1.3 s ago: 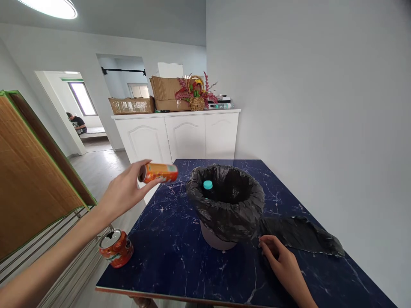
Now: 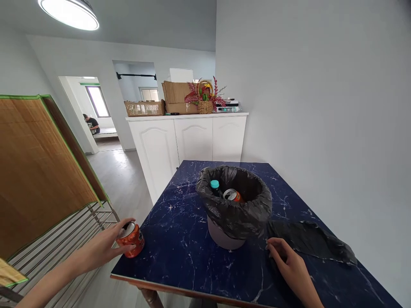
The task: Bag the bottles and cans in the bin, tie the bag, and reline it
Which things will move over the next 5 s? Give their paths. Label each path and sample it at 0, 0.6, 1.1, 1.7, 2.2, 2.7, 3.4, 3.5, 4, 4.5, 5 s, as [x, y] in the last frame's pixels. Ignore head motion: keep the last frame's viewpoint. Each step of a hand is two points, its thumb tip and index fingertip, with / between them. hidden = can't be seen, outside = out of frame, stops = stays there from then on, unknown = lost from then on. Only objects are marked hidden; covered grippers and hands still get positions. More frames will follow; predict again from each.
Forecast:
orange soda can: [131, 240] [228, 173] [240, 185] [231, 190] [231, 190] [231, 190] hidden hidden hidden hidden hidden
translucent black trash bag: [234, 206] [234, 206] [234, 206] [234, 206] [236, 197] [235, 192] [236, 174] [236, 169] [232, 124] [139, 225] [149, 257]
left hand: [135, 242]/[136, 220] [229, 182]/[221, 154] [234, 171]/[227, 158] [195, 184]/[197, 202] [204, 175]/[202, 183] [207, 173]/[204, 181] [213, 132]/[208, 136] [212, 122]/[208, 126] [147, 43]/[143, 55] outside [64, 199]/[54, 206]
right hand: [268, 246]/[267, 244] [268, 243]/[267, 243] [269, 241]/[266, 242] [270, 220]/[259, 225] [272, 191]/[269, 194] [272, 177]/[270, 182] [274, 141]/[280, 146] [277, 133]/[282, 138] [347, 52]/[355, 64] [272, 96]/[273, 104] [236, 192]/[243, 194]

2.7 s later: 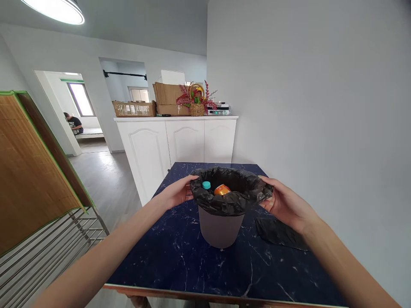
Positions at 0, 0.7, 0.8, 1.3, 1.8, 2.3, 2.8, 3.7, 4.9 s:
translucent black trash bag: [226, 193] [227, 176] [227, 171] [222, 130] [132, 228] [140, 264] outside outside hidden
left hand: [200, 176]/[196, 184] [205, 136]/[201, 140] [204, 127]/[200, 131] [142, 53]/[138, 64] outside [50, 205]/[39, 213] [44, 262]/[35, 297] [32, 272]/[72, 258] unknown
right hand: [259, 179]/[258, 183] [261, 145]/[266, 149] [263, 138]/[267, 143] [315, 73]/[321, 82] [254, 108]/[256, 114] [226, 192]/[233, 195] [244, 252]/[247, 250] [264, 303]/outside unknown

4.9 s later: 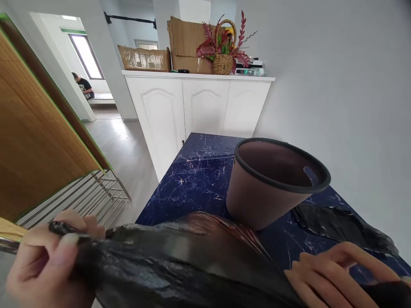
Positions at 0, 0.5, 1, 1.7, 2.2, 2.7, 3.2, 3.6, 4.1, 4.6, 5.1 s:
translucent black trash bag: hidden [200, 254] [203, 257] [203, 275] [206, 288] [205, 269] [199, 252] [202, 271] [206, 282] [205, 272] [201, 277]

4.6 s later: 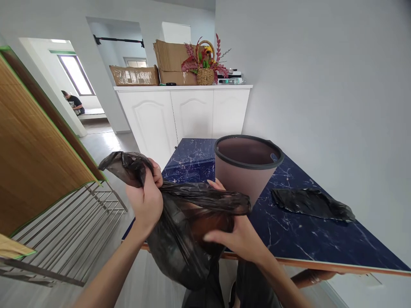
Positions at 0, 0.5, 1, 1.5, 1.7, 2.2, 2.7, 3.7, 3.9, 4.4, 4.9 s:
translucent black trash bag: [186, 228] [183, 230] [182, 236] [178, 232] [178, 231] [174, 252] [171, 242] [174, 244] [174, 244] [175, 242] [171, 242]
left hand: [156, 157]/[156, 172] [171, 171]/[173, 184] [189, 194]/[185, 182] [166, 171]/[167, 185] [168, 177]/[168, 191] [184, 213]/[193, 195] [173, 209]/[158, 170] [161, 211]/[167, 212] [159, 210]/[165, 212] [161, 210]/[163, 209] [178, 184]/[172, 202]
right hand: [202, 237]/[212, 184] [215, 163]/[206, 183] [177, 193]/[170, 195] [187, 168]/[181, 179] [170, 184]/[170, 178] [157, 197]/[156, 201] [175, 171]/[170, 195] [177, 176]/[180, 220] [170, 185]/[175, 225] [196, 196]/[182, 196] [190, 195]/[171, 195]

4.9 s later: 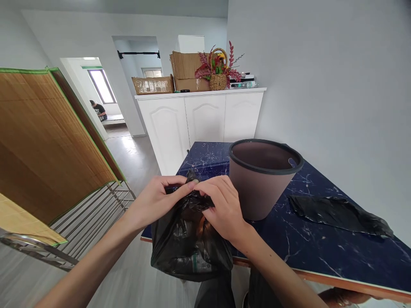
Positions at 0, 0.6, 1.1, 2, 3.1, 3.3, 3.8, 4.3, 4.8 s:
translucent black trash bag: [191, 238] [189, 235] [185, 235] [371, 277] [312, 163] stops
spare black trash bag: [339, 215] [339, 215] [339, 215] [339, 215] [339, 215] [339, 215] [339, 215] [329, 203] [329, 206]
left hand: [198, 184]/[191, 200] [175, 174]/[171, 186] [174, 178]/[177, 185] [194, 184]/[193, 191] [204, 193]/[201, 197] [204, 193]/[202, 197] [204, 192]/[202, 196] [211, 203]/[208, 204] [210, 199]/[205, 200]
right hand: [208, 195]/[192, 193] [218, 226]/[211, 236] [200, 215]/[195, 193] [393, 239]/[387, 223] [324, 146]/[328, 153] [325, 150]/[329, 154] [332, 191]/[330, 182] [313, 215]/[308, 208] [317, 216]/[312, 217]

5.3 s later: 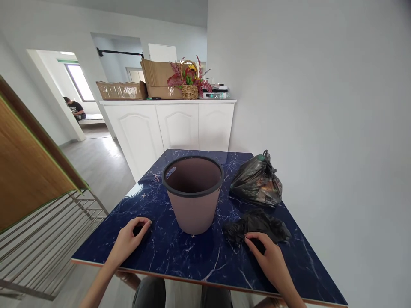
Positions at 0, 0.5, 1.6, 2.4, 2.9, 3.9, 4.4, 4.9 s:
spare black trash bag: [256, 229] [254, 233] hidden hidden outside outside outside outside
left hand: [151, 223]/[150, 223] [150, 224]/[150, 226] [152, 290]/[157, 299] outside [130, 272]/[129, 278] [91, 288]/[83, 305] [59, 253]/[62, 267] unknown
right hand: [246, 238]/[244, 238] [247, 240]/[246, 241] [207, 266]/[209, 255] [184, 282]/[199, 252] outside outside unknown

